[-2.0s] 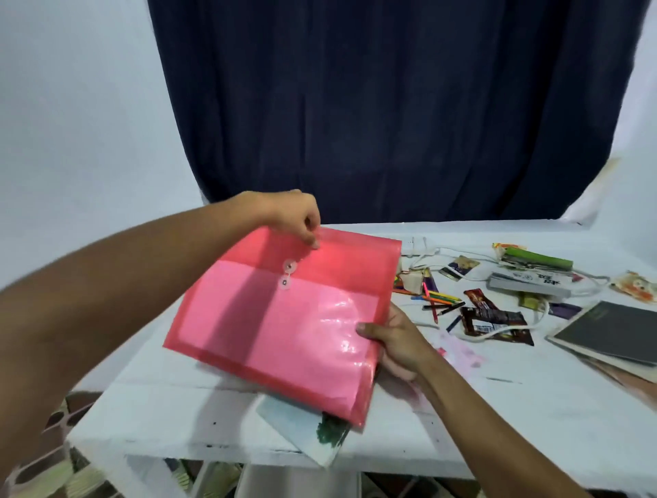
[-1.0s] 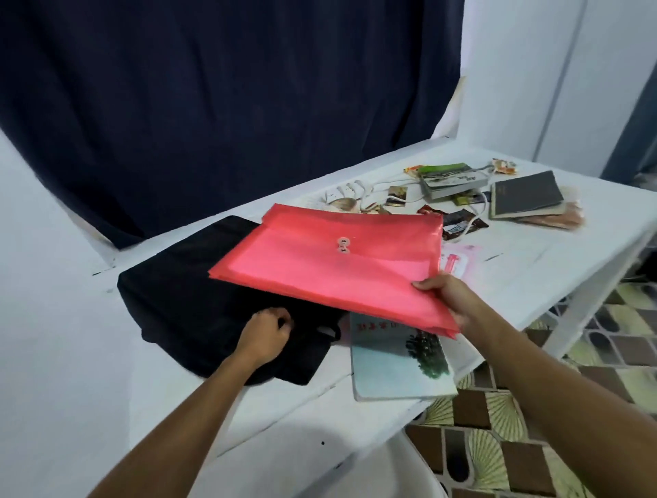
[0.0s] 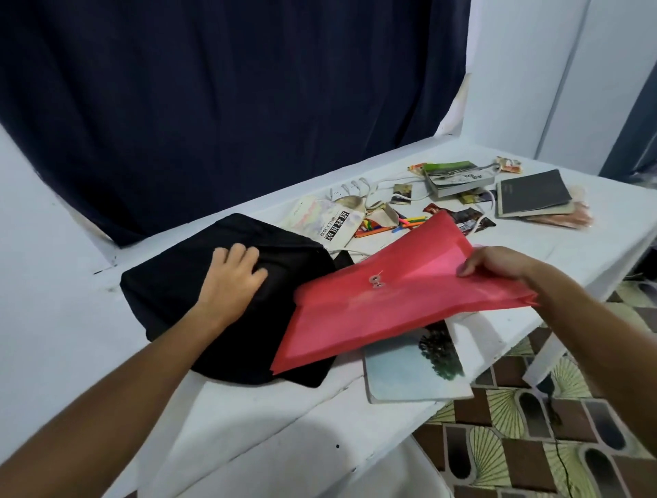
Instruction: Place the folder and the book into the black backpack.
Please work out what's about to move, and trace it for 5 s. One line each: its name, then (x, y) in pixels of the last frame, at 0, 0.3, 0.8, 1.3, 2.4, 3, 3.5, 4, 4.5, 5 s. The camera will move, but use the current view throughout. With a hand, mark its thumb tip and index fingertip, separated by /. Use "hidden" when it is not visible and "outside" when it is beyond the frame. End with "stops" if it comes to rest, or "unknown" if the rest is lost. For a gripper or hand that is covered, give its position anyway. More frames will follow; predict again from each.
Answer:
red plastic envelope folder: (395, 293) (389, 292) (380, 271) (344, 255) (275, 301) (288, 319) stops
black backpack: (231, 303) (235, 296) (245, 297) (266, 284) (266, 293) (272, 301) (273, 302) (287, 304) (282, 285) (276, 278)
teal book with tree cover: (415, 365) (415, 365) (415, 365) (415, 365) (415, 365) (410, 350) (427, 306) (303, 261) (271, 251) (258, 251)
left hand: (238, 278)/(247, 273) (288, 291)/(251, 282) (267, 251)/(237, 267) (253, 207)/(231, 231) (237, 204)/(217, 234) (255, 226)/(220, 253) (257, 231)/(224, 259) (261, 213)/(230, 243) (240, 189)/(208, 216) (219, 164)/(189, 197)
right hand: (460, 277)/(456, 274) (447, 262)/(439, 259) (437, 232)/(431, 230) (400, 223)/(393, 217) (316, 248)/(314, 254) (394, 322)/(392, 301) (419, 256)/(407, 262) (346, 244)/(335, 241) (282, 253)/(275, 243) (263, 245)/(255, 238)

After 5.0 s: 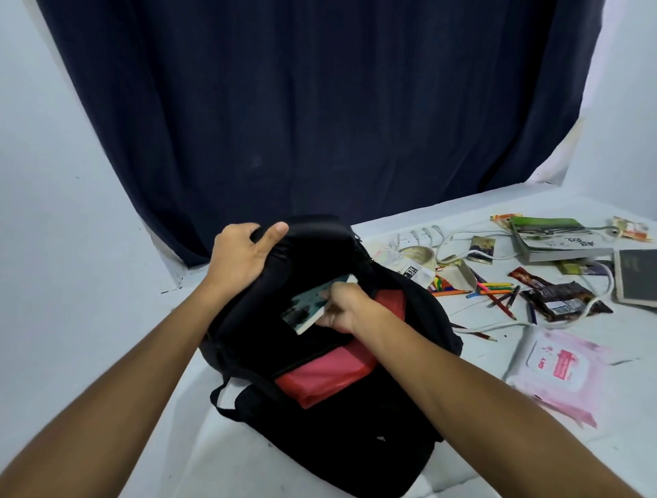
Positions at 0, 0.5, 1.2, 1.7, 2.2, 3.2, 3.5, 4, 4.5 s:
black backpack: (328, 359) (343, 351) (381, 353) (377, 338) (387, 335) (406, 348) (404, 345) (401, 344) (423, 356)
teal book with tree cover: (313, 305) (370, 326) stops
worn white book with black title: (403, 265) (403, 265) (408, 252) (428, 172) (396, 276) (358, 299) (346, 301) (352, 308) (383, 310)
left hand: (287, 223)/(251, 251) (288, 215)/(257, 251) (307, 220)/(286, 258) (312, 205)/(291, 243) (334, 196)/(303, 230) (359, 209)/(314, 236) (354, 215)/(307, 243) (359, 208)/(308, 240) (374, 222)/(339, 253)
right hand: (319, 302)/(312, 291) (442, 277)/(442, 276) (411, 263)/(414, 261) (463, 172)/(459, 168) (421, 270)/(394, 259) (350, 345)/(335, 326) (347, 346)/(329, 335) (368, 331)/(366, 315) (405, 327)/(387, 314)

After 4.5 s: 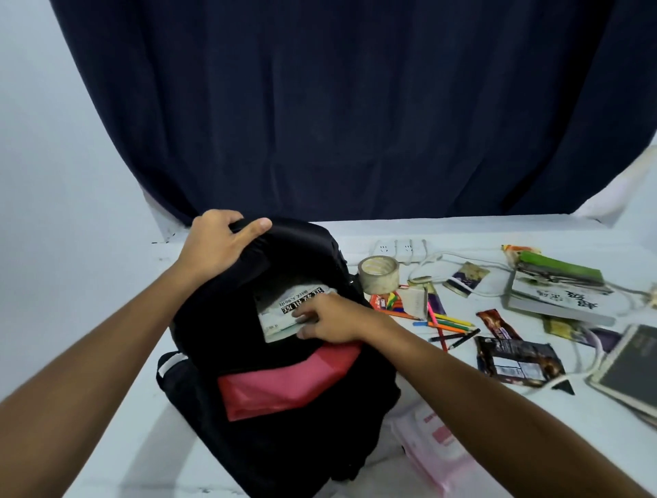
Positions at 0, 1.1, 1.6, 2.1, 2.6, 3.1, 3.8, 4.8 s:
black backpack: (279, 365) (281, 378) (278, 378) (280, 379) (280, 382) (274, 381) (305, 354) (296, 368)
worn white book with black title: (291, 310) (300, 322) stops
dark gray notebook: (630, 372) (630, 372) outside outside (443, 291) (321, 321) (300, 296) (302, 312)
left hand: (269, 218)/(229, 242) (292, 264)/(252, 289) (291, 265)/(256, 290) (292, 271)/(258, 294) (295, 280)/(259, 300) (285, 240)/(249, 266) (291, 213)/(253, 235) (297, 247)/(259, 276)
right hand: (300, 333)/(295, 315) (624, 395)/(598, 387) (625, 362)/(615, 369) (630, 326)/(630, 333) (519, 343)/(500, 321) (366, 349)/(352, 328) (291, 299)/(285, 306) (498, 279)/(490, 274)

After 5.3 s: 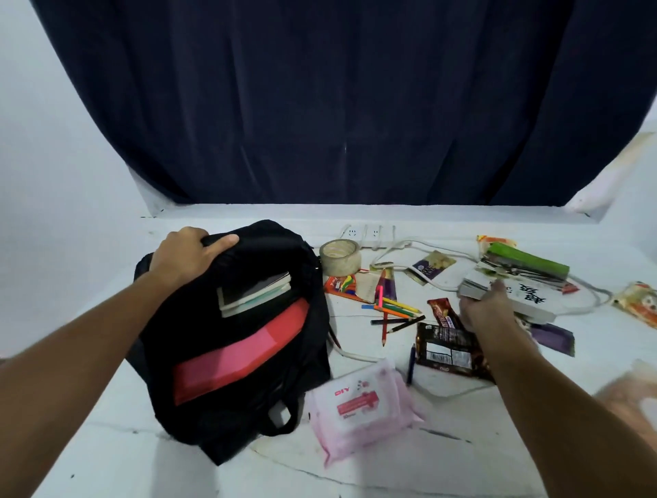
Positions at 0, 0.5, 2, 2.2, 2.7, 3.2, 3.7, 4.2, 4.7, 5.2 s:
black backpack: (231, 339) (239, 337) (221, 317) (221, 319) (223, 321) (220, 295) (216, 286) (195, 276) (197, 288) (196, 321)
thick green and white book: (518, 282) (464, 256) (260, 270) (243, 275) stops
roll of clear tape: (340, 257) (340, 257) (340, 257) (340, 257) (337, 255) (261, 168) (178, 253) (184, 266) stops
left hand: (235, 234)/(203, 257) (244, 244)/(213, 264) (224, 193)/(188, 210) (223, 197)/(190, 216) (220, 213)/(194, 219) (216, 170)/(187, 172) (224, 158)/(191, 157) (199, 154)/(169, 154) (199, 172)/(166, 173) (203, 199)/(173, 203)
right hand: (491, 279)/(488, 292) (439, 256)/(444, 260) (239, 268)/(245, 283) (232, 293)/(248, 310) (327, 263)/(333, 256) (263, 183)/(273, 193) (186, 253)/(189, 252) (189, 267)/(185, 257) (184, 271)/(184, 274) (350, 379)/(317, 341)

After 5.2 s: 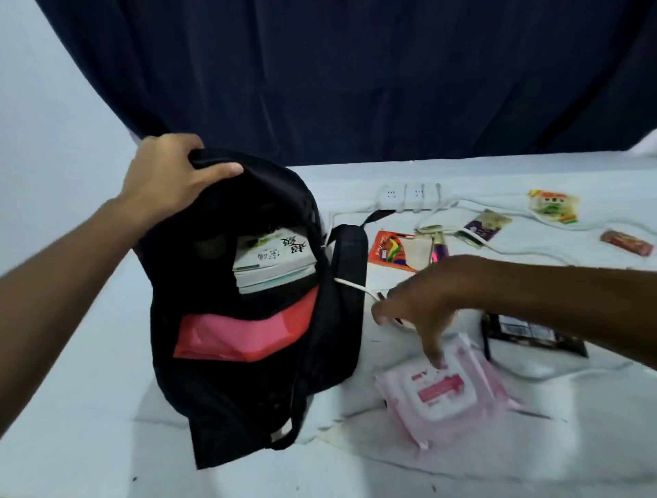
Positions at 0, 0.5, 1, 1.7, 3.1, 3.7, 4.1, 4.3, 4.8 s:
black backpack: (246, 308) (259, 320) (260, 317) (187, 258) (172, 228) (153, 220) (161, 260) (130, 291) (206, 313)
pink wet wipes pack: (443, 390) (440, 402) (382, 357) (240, 234) (248, 198) hidden hidden hidden hidden
left hand: (241, 161)/(203, 170) (245, 178)/(208, 182) (246, 173)/(207, 184) (249, 117)/(202, 119) (236, 108)/(194, 112) (229, 121)/(181, 120) (227, 166)/(188, 165) (225, 233)/(187, 227) (202, 348)/(199, 304)
right hand: (439, 365)/(385, 321) (459, 419)/(387, 373) (366, 366)/(310, 350) (237, 232)/(254, 209) (241, 230)/(252, 220) (267, 215)/(268, 211) (224, 245)/(220, 251) (253, 189)/(236, 200) (303, 291)/(337, 249)

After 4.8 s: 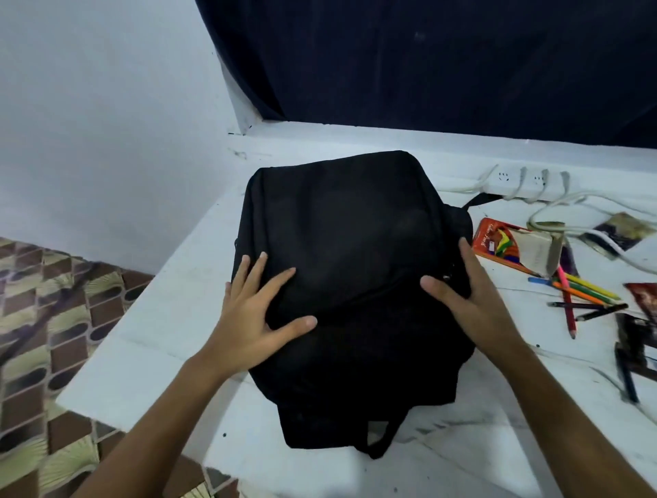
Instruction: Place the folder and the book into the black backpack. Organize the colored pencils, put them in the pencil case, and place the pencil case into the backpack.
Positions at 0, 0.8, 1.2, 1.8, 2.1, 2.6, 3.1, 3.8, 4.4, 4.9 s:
black backpack: (351, 293) (356, 275) (475, 262) stops
red colored pencil box: (516, 247) (516, 247) (509, 244) (565, 262) (556, 291) (526, 316) (531, 360) (533, 352) (467, 309) (462, 319)
dark blue colored pencil: (625, 375) (625, 375) (625, 375) (625, 375) (625, 375) (625, 375) (615, 348) (566, 340) (498, 295) (493, 306)
left hand: (312, 322)/(296, 269) (321, 286)/(302, 249) (508, 263)/(497, 229) (548, 265)/(528, 238) (566, 315)/(531, 238) (533, 313)/(516, 267) (506, 325)/(535, 309) (492, 308)/(527, 299) (429, 271)/(458, 259) (428, 282)/(451, 274)
right hand: (421, 277)/(457, 235) (476, 261)/(477, 239) (507, 274)/(507, 234) (588, 276)/(567, 215) (579, 255)/(576, 239) (620, 339)/(630, 339) (615, 318)/(612, 290) (559, 336)/(571, 298) (507, 293)/(516, 300) (509, 301)/(505, 291)

